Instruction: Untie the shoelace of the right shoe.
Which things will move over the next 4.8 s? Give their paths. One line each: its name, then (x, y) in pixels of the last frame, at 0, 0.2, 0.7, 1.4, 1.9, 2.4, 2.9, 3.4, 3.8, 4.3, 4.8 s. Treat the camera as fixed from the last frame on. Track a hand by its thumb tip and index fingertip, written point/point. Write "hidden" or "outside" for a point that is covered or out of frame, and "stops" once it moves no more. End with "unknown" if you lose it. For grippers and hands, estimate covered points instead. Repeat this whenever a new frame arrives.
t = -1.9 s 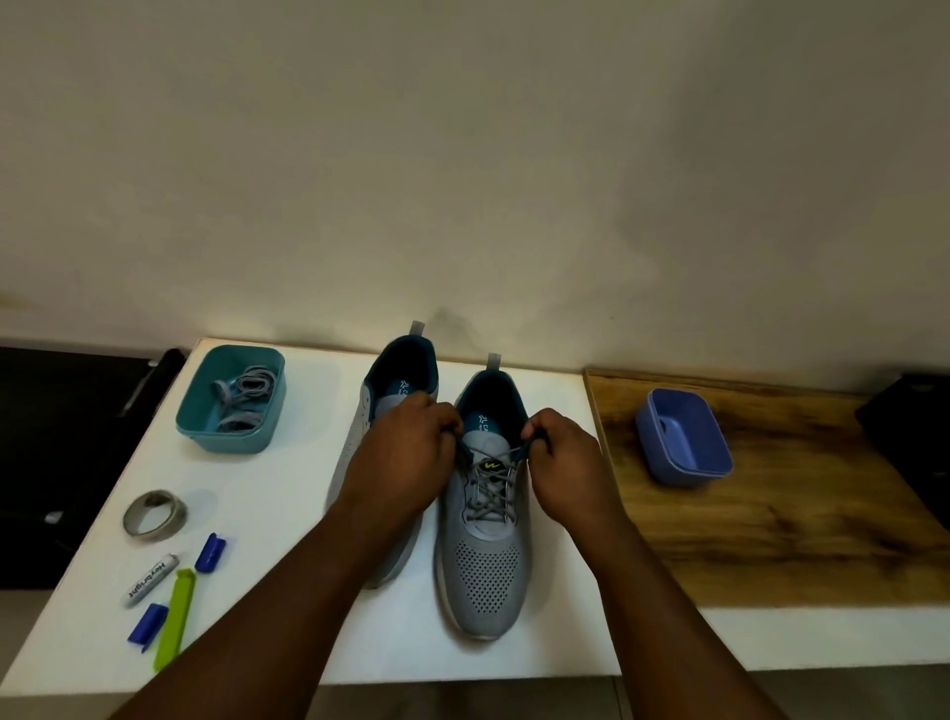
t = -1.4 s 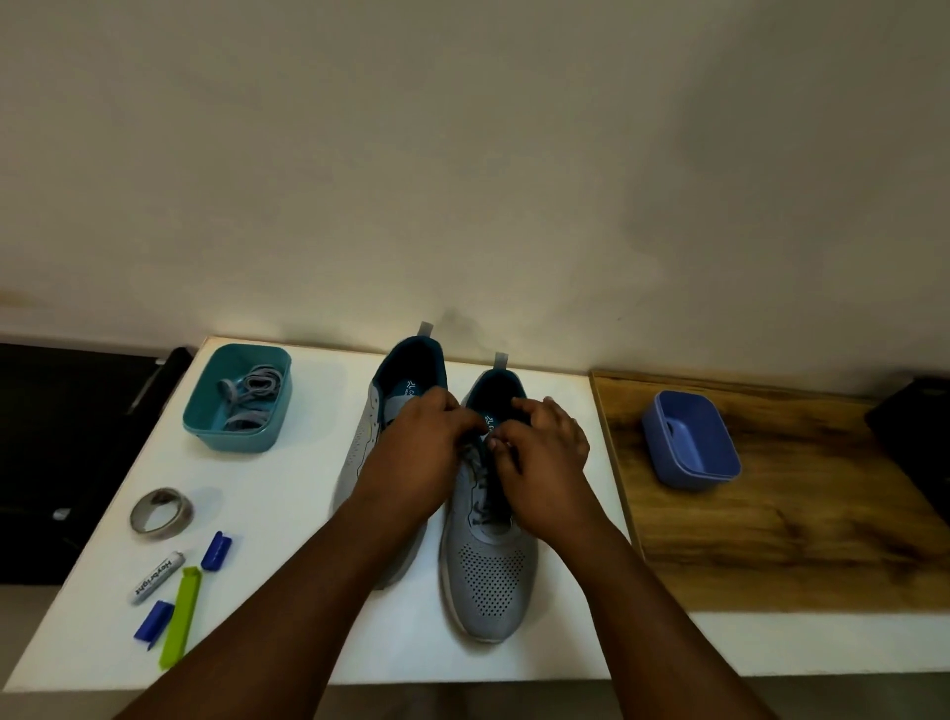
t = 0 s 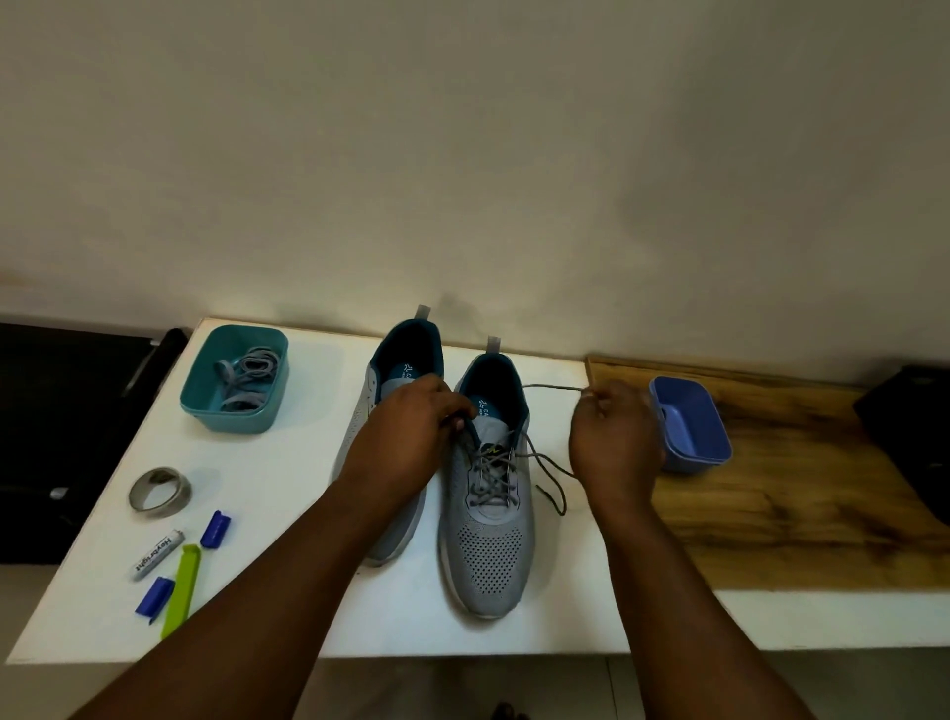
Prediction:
grey shoelace: (514, 468) (515, 471) (505, 469) (495, 471) (503, 472) (481, 473) (483, 477) (480, 475) (488, 474) (471, 472) (497, 474)
left hand: (457, 416)/(472, 407) (465, 416)/(476, 404) (493, 429)/(490, 426) (488, 418)/(484, 414) (500, 430)/(498, 414) (409, 397)/(394, 370) (475, 413)/(446, 437) (479, 413)/(462, 395) (484, 439)/(480, 432) (475, 408)/(450, 435) (498, 443)/(491, 430)
right hand: (596, 396)/(585, 401) (593, 454)/(597, 459) (544, 427)/(513, 413) (536, 421)/(513, 415) (533, 421)/(512, 413) (517, 422)/(509, 410) (515, 442)/(500, 437) (529, 428)/(513, 398) (512, 435)/(499, 411) (484, 433)/(474, 428) (531, 430)/(506, 415)

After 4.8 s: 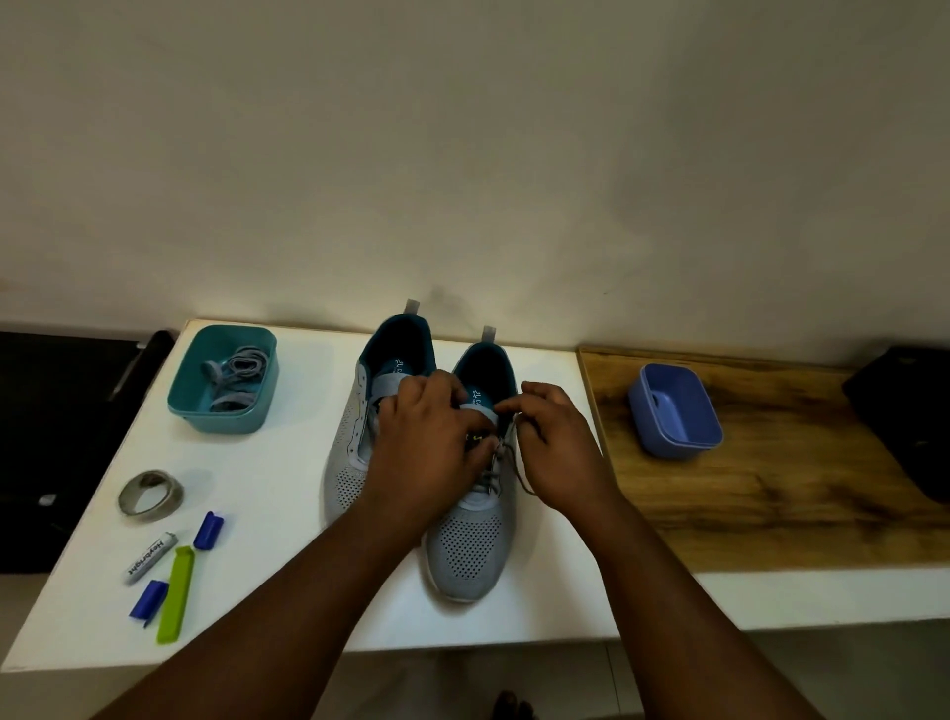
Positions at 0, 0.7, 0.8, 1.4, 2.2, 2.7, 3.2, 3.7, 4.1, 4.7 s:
grey shoelace: (491, 466) (491, 467) (490, 468) (484, 468) (468, 466) (458, 466) (468, 459) (465, 459) (489, 454) (486, 464)
left hand: (491, 435)/(483, 422) (492, 433)/(487, 428) (489, 430)/(483, 428) (486, 428)/(481, 419) (456, 424)/(443, 393) (440, 396)/(431, 379) (444, 398)/(431, 370) (456, 406)/(442, 361) (459, 404)/(444, 362) (454, 403)/(449, 386)
right hand: (524, 420)/(498, 407) (513, 419)/(497, 410) (511, 421)/(496, 410) (510, 423)/(497, 414) (493, 432)/(496, 422) (479, 424)/(471, 422) (521, 414)/(519, 418) (486, 429)/(479, 422) (546, 428)/(551, 398) (544, 438)/(541, 421)

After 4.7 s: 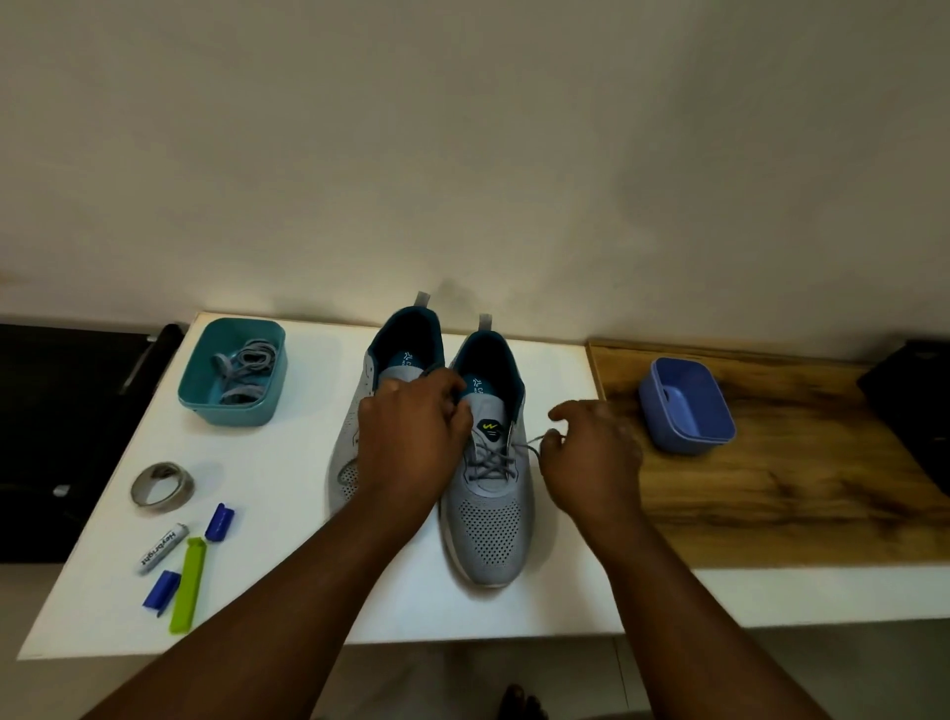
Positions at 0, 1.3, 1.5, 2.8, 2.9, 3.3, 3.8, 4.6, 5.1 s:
grey shoelace: (494, 457) (492, 456) (486, 457) (513, 446) (511, 447) (511, 449) (542, 456) (505, 451) (494, 452)
left hand: (463, 396)/(458, 379) (475, 431)/(490, 415) (463, 414)/(459, 393) (462, 408)/(445, 432) (464, 408)/(447, 432) (457, 408)/(442, 431) (483, 431)/(476, 423) (489, 434)/(485, 410) (478, 421)/(471, 416)
right hand: (553, 432)/(550, 414) (522, 420)/(503, 405) (525, 420)/(506, 406) (590, 396)/(589, 391) (571, 404)/(580, 378) (585, 395)/(583, 393) (613, 457)/(625, 426) (524, 421)/(500, 411) (523, 417)/(500, 409)

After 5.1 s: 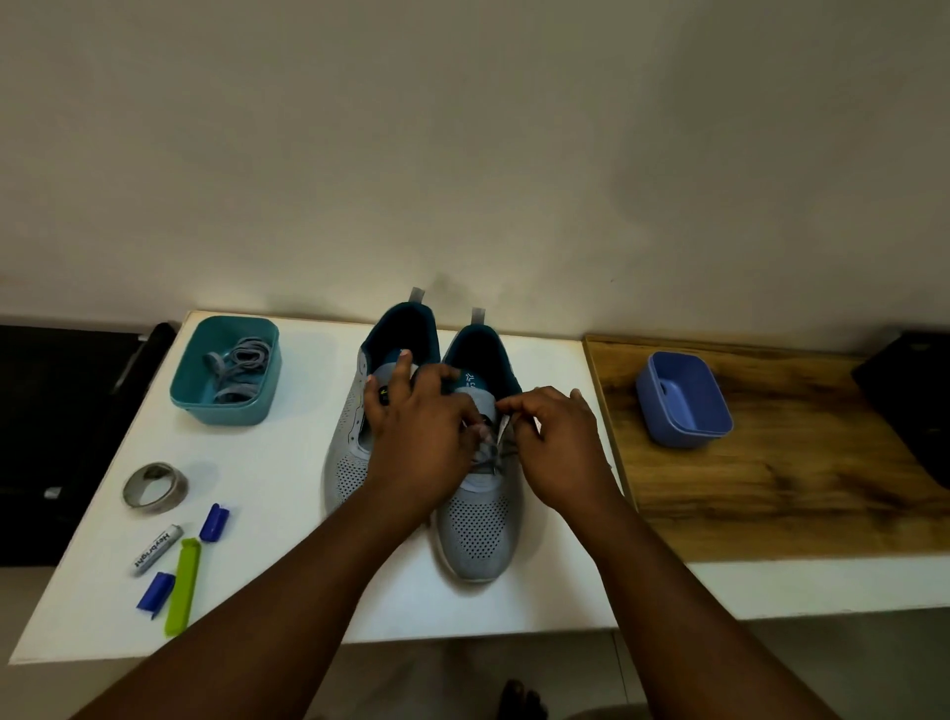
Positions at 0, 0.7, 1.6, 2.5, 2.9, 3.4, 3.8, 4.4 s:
grey shoelace: (491, 448) (477, 448) (469, 452) (492, 441) (466, 452) (463, 450) (502, 445) (484, 461)
left hand: (475, 418)/(468, 413) (430, 381)/(425, 375) (469, 398)/(441, 429) (456, 403)/(438, 433) (453, 400)/(439, 430) (450, 399)/(437, 426) (466, 408)/(445, 442) (458, 411)/(440, 444)
right hand: (520, 414)/(498, 405) (507, 414)/(498, 410) (468, 449)/(464, 430) (553, 409)/(554, 407) (492, 438)/(486, 429) (466, 450)/(460, 436) (517, 425)/(512, 399) (526, 398)/(522, 399)

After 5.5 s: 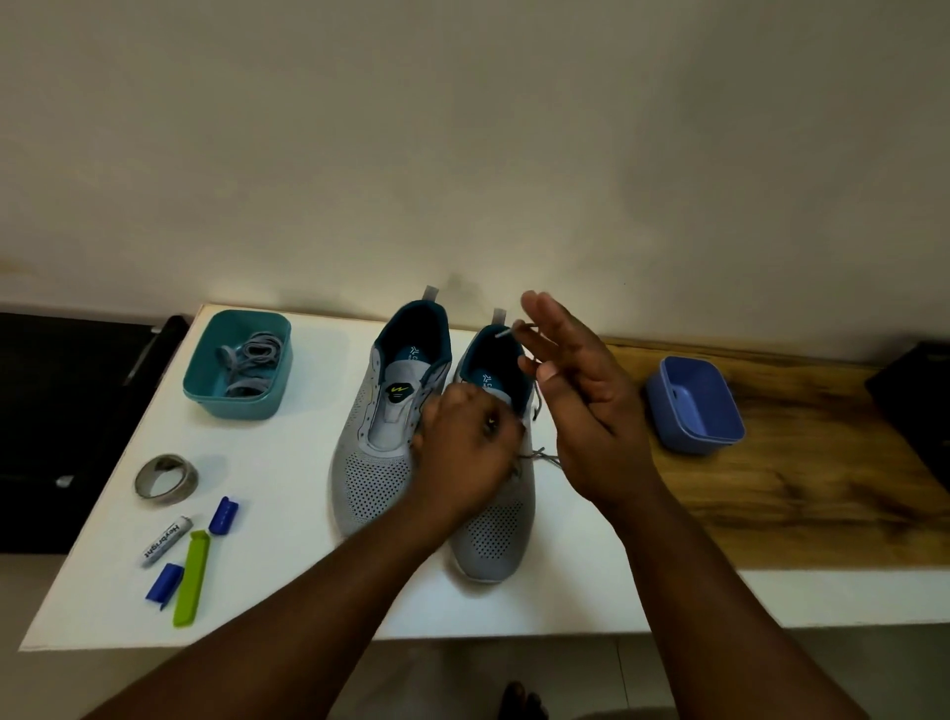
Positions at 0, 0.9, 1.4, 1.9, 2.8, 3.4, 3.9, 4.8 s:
grey shoelace: (534, 445) (515, 449) (501, 457) (492, 457) (497, 457) (468, 455) (412, 448) (471, 455)
left hand: (509, 409)/(509, 427) (506, 446)/(490, 434) (461, 439)/(445, 420) (466, 420)/(458, 405) (480, 424)/(476, 402) (414, 381)/(403, 394) (298, 324)/(293, 309) (478, 417)/(451, 434)
right hand: (544, 371)/(538, 311) (529, 430)/(521, 414) (517, 412)/(518, 416) (522, 418)/(517, 415) (522, 415)/(515, 406) (525, 416)/(516, 408) (481, 432)/(476, 432) (479, 446)/(476, 433)

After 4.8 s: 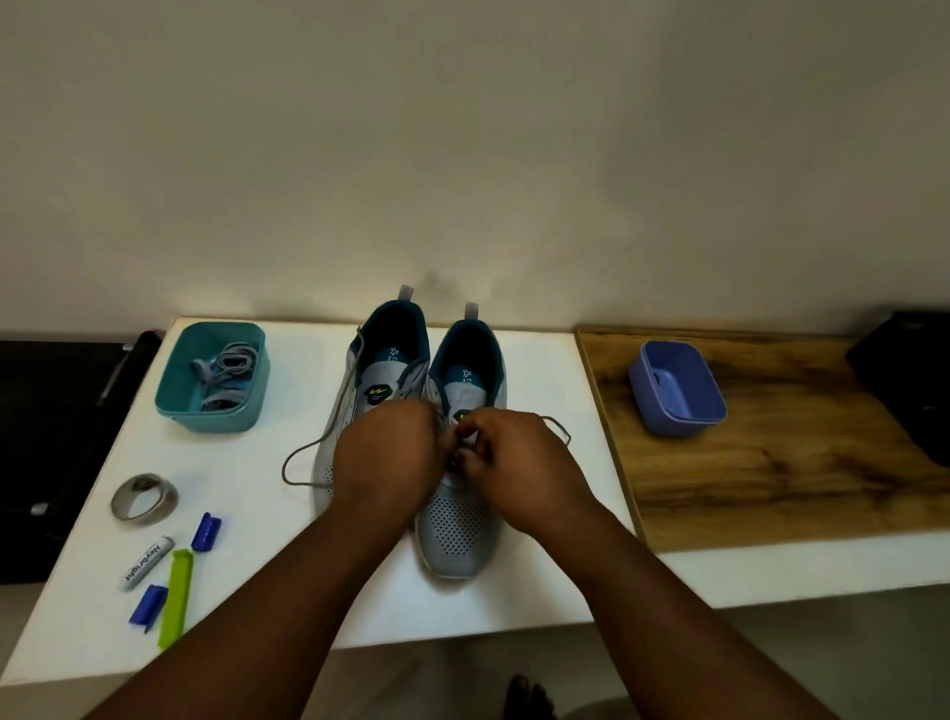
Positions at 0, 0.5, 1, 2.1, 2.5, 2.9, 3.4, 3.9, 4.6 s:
grey mesh sneaker: (462, 453) (460, 452) (472, 440) (478, 447) (474, 453) (470, 455) (469, 454) (471, 447) (484, 448)
grey shoelace: (453, 453) (459, 463) (470, 443) (477, 453) (472, 447) (460, 461) (469, 458) (467, 454) (480, 441)
left hand: (458, 415)/(433, 433) (440, 413)/(424, 439) (438, 408)/(418, 439) (446, 420)/(423, 452) (446, 416)/(426, 450) (444, 416)/(429, 447) (442, 416)/(425, 450) (443, 417)/(427, 448) (461, 429)/(447, 467)
right hand: (460, 443)/(457, 431) (471, 428)/(475, 429) (504, 409)/(514, 408) (498, 424)/(494, 395) (502, 418)/(497, 415) (458, 467)/(451, 449) (478, 448)/(470, 417) (465, 455)/(453, 434) (489, 432)/(497, 421)

